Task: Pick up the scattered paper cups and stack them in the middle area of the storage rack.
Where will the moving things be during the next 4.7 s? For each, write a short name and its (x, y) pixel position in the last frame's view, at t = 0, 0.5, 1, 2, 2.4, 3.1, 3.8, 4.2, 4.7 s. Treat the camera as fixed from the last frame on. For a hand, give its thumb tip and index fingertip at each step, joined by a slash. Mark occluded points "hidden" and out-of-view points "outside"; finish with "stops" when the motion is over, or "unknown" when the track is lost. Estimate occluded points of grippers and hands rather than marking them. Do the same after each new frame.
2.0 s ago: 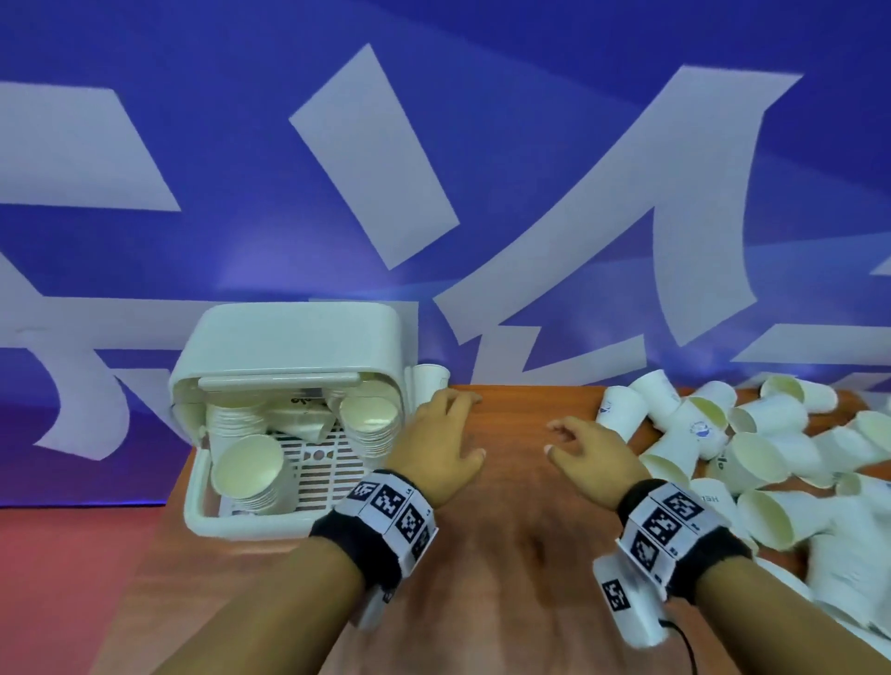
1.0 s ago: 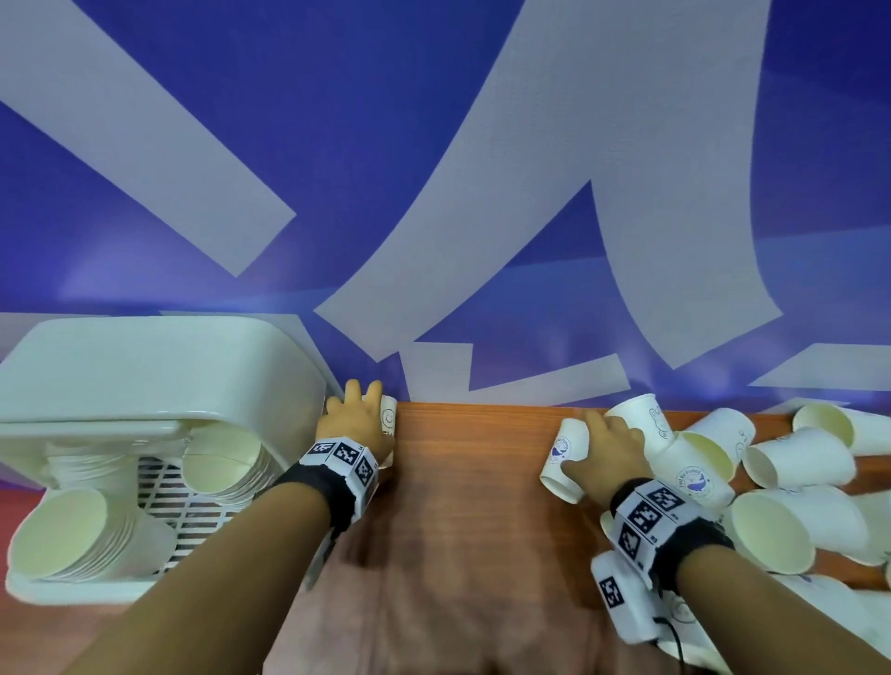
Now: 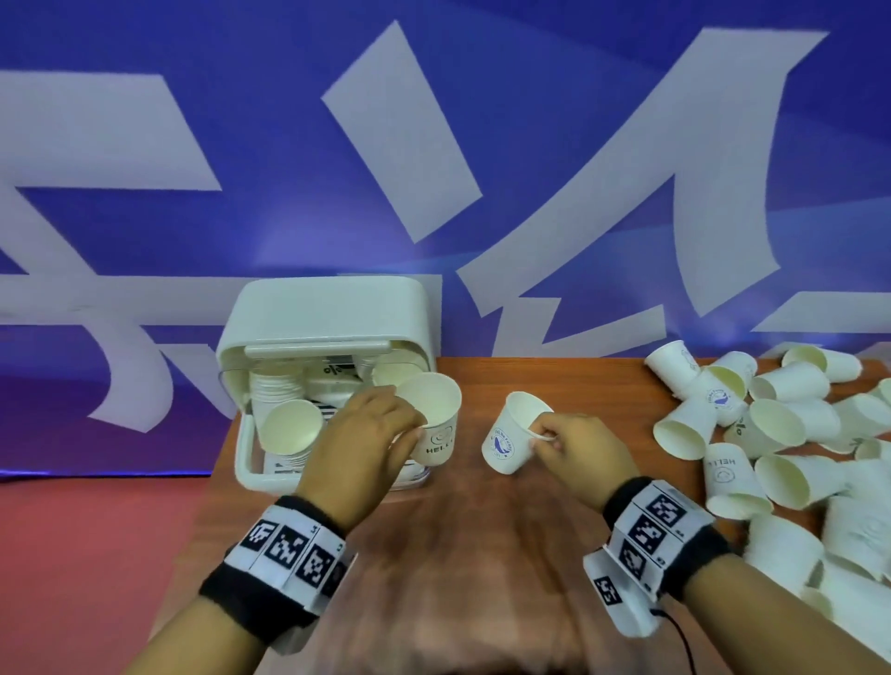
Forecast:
white HELLO paper cup: (432, 418) (255, 413) (284, 418) (275, 426) hidden hidden hidden hidden hidden
white paper cup with blue logo: (514, 433) (402, 442) (376, 438) (284, 403) (259, 411) (268, 436) hidden hidden hidden
white paper cup with percent mark: (782, 551) (782, 551) (782, 551) (782, 551) (782, 551) (782, 551) (782, 551) (802, 553) (745, 552)
white HELLO paper cup: (852, 605) (852, 605) (852, 605) (852, 605) (852, 605) (852, 605) (852, 605) (837, 655) (815, 637)
left hand: (419, 433)/(418, 440) (258, 447)/(253, 450) (264, 469)/(261, 467) (280, 466)/(273, 414) (273, 477)/(231, 382) (431, 500)/(436, 459) (805, 603)/(788, 555) (818, 552)/(823, 514) (774, 580)/(766, 566)
right hand: (536, 441)/(536, 447) (433, 445)/(434, 454) (412, 442)/(408, 451) (320, 421)/(319, 417) (292, 424)/(289, 421) (496, 509)/(487, 486) outside/(858, 589) outside/(821, 602) (866, 643)/(853, 630)

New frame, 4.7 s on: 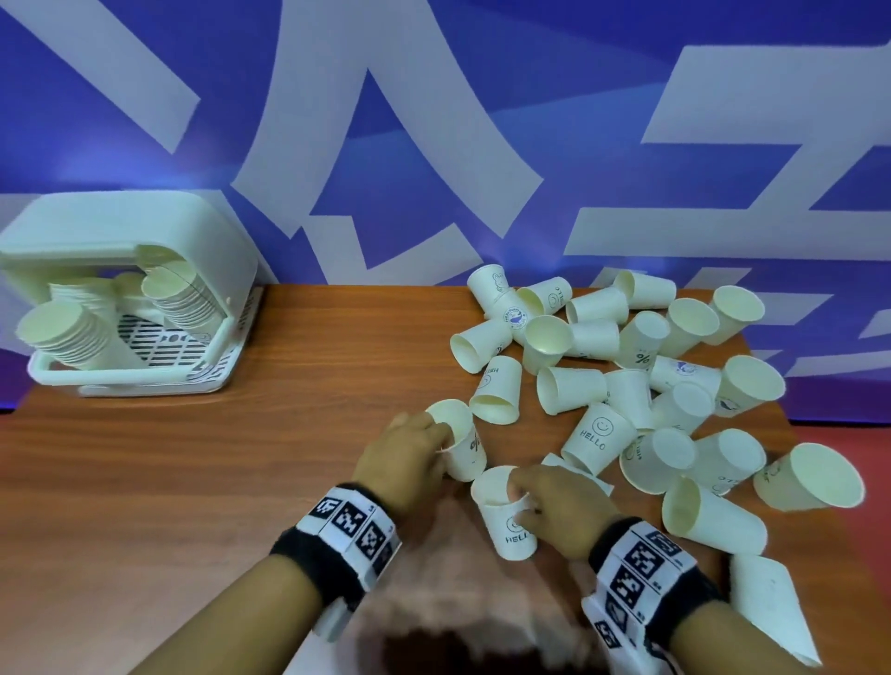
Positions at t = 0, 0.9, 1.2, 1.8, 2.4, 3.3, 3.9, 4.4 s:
white paper cup with percent mark: (458, 440) (81, 372) (4, 322) (21, 298) (75, 325) hidden hidden hidden
white HELLO paper cup: (505, 512) (161, 374) (113, 364) (99, 325) (93, 322) (58, 316) hidden hidden
left hand: (441, 453)/(446, 445) (15, 361)/(37, 351) outside outside (17, 338)/(42, 325) outside (27, 352)/(25, 294) (43, 352)/(46, 304)
right hand: (516, 508)/(513, 499) (137, 373)/(141, 367) (81, 365)/(90, 360) (63, 321)/(69, 317) (59, 316)/(69, 316) (27, 330)/(37, 334) (33, 319)/(39, 311) (46, 351)/(86, 316)

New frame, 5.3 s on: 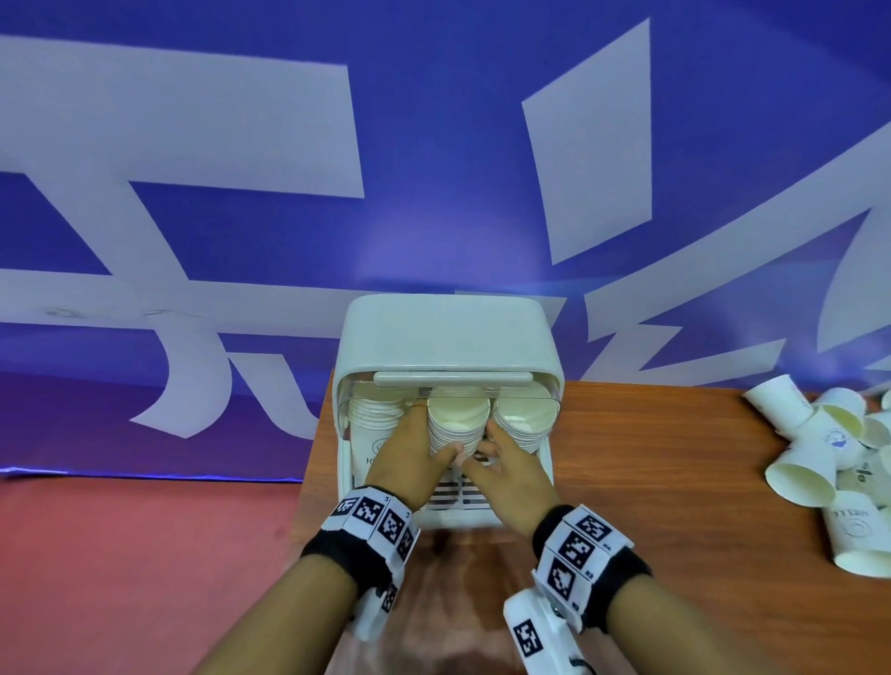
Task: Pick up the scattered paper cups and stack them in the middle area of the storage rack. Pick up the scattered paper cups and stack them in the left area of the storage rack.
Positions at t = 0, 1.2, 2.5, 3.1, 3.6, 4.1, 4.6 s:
white paper cup: (805, 470) (805, 470) (805, 470) (816, 463) (808, 472) (782, 480) (846, 497)
white HELLO paper cup: (859, 533) (859, 533) (859, 533) (869, 532) (855, 536) (846, 518) outside
left hand: (459, 443)/(441, 403) (445, 467)/(423, 410) (870, 534)/(840, 493) (855, 495)/(830, 464) (822, 464)/(825, 444) (800, 478)/(804, 452) (879, 502)/(872, 482)
right hand: (453, 454)/(457, 415) (483, 480)/(484, 431) outside outside/(853, 518) outside/(840, 502) outside/(838, 513) outside

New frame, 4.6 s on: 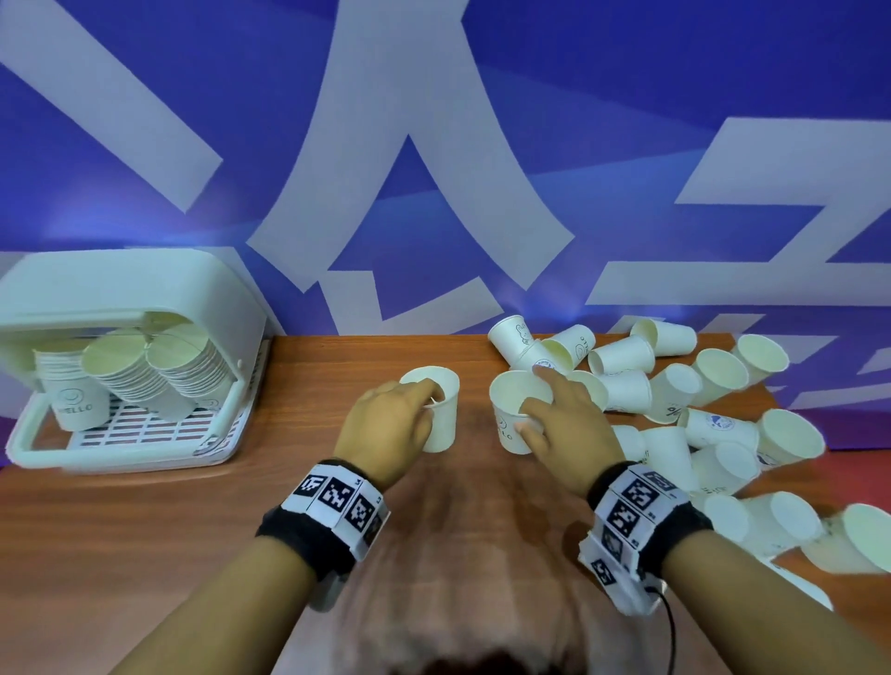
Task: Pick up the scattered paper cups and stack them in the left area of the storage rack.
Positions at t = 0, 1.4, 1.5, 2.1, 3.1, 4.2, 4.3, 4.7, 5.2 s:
white paper cup: (433, 408) (3, 396) (12, 391) (62, 422) (18, 439) hidden hidden hidden hidden
white HELLO paper cup: (519, 411) (156, 414) (155, 419) (146, 421) (76, 413) (80, 422) stops
white HELLO paper cup: (654, 491) (654, 491) (654, 491) (654, 491) (654, 491) (654, 491) (654, 491) (654, 491) (626, 501)
left hand: (430, 406)/(440, 390) outside (4, 429)/(1, 426) (44, 450)/(66, 437) outside (192, 469)/(204, 409) (248, 483)/(258, 422) (392, 491)/(400, 442) (546, 513)/(540, 477)
right hand: (519, 422)/(520, 415) (125, 417)/(123, 415) (127, 422)/(125, 419) (108, 428)/(111, 427) (26, 430)/(38, 425) (270, 492)/(274, 476) (327, 508)/(330, 492) (466, 521)/(463, 504) (634, 497)/(627, 466)

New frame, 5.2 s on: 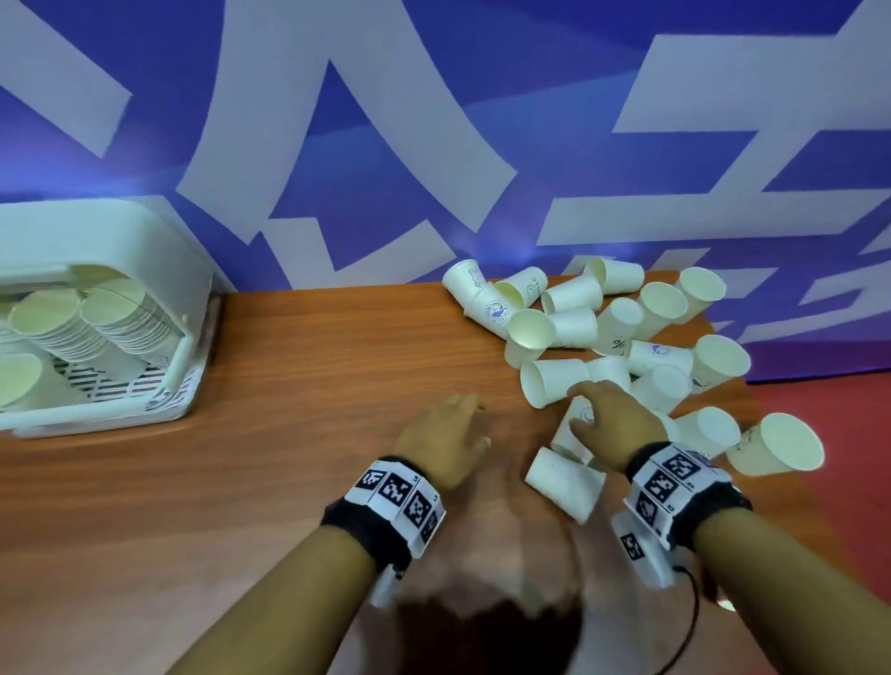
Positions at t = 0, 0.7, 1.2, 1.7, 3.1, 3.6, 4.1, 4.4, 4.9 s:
white paper cup: (565, 484) (589, 490) (489, 449) (296, 399) outside outside outside outside hidden
white HELLO paper cup: (575, 429) (587, 423) (553, 412) (391, 388) (63, 392) (62, 385) (67, 392) (46, 387) outside
left hand: (490, 436)/(487, 406) (580, 509)/(584, 461) (491, 473)/(481, 405) (296, 423)/(274, 414) outside outside outside outside outside
right hand: (572, 417)/(568, 391) (596, 422)/(587, 385) (562, 404)/(552, 393) (398, 386)/(396, 381) (35, 391)/(36, 394) (29, 384)/(26, 386) (25, 385)/(25, 385) outside outside

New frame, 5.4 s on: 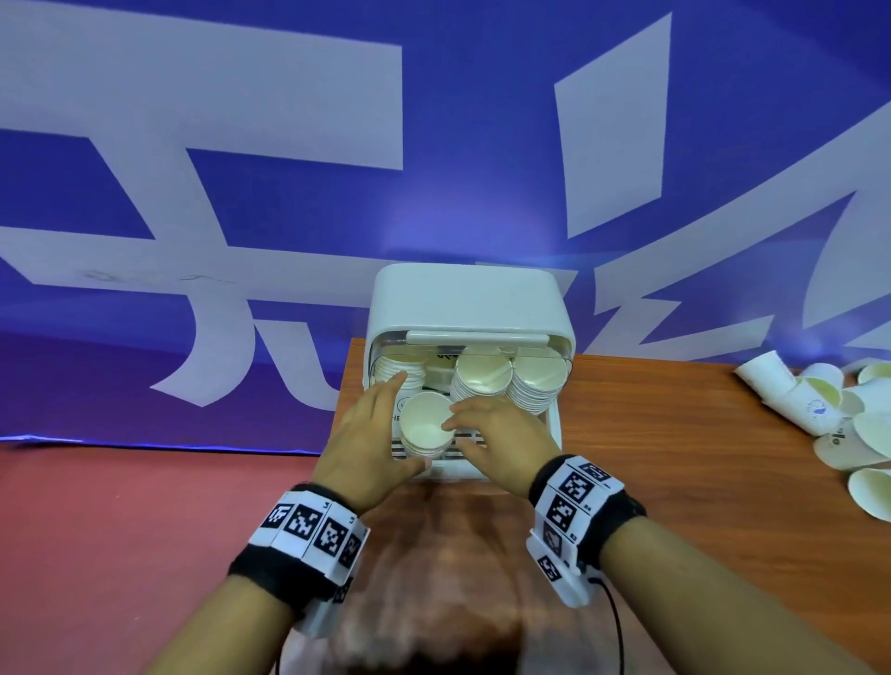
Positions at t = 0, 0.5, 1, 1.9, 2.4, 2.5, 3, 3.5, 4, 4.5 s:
white HELLO paper cup: outside outside outside outside outside outside outside outside (856, 548) (666, 482)
white paper cup with black print: outside outside outside outside outside outside outside outside outside (859, 495)
left hand: (432, 461)/(402, 369) (517, 446)/(507, 392) (873, 545)/(852, 500) outside outside outside outside outside outside/(861, 500) (712, 532)/(673, 470)
right hand: (459, 435)/(440, 423) (562, 470)/(543, 452) outside/(883, 561) outside outside outside outside outside outside (850, 533)/(834, 429)

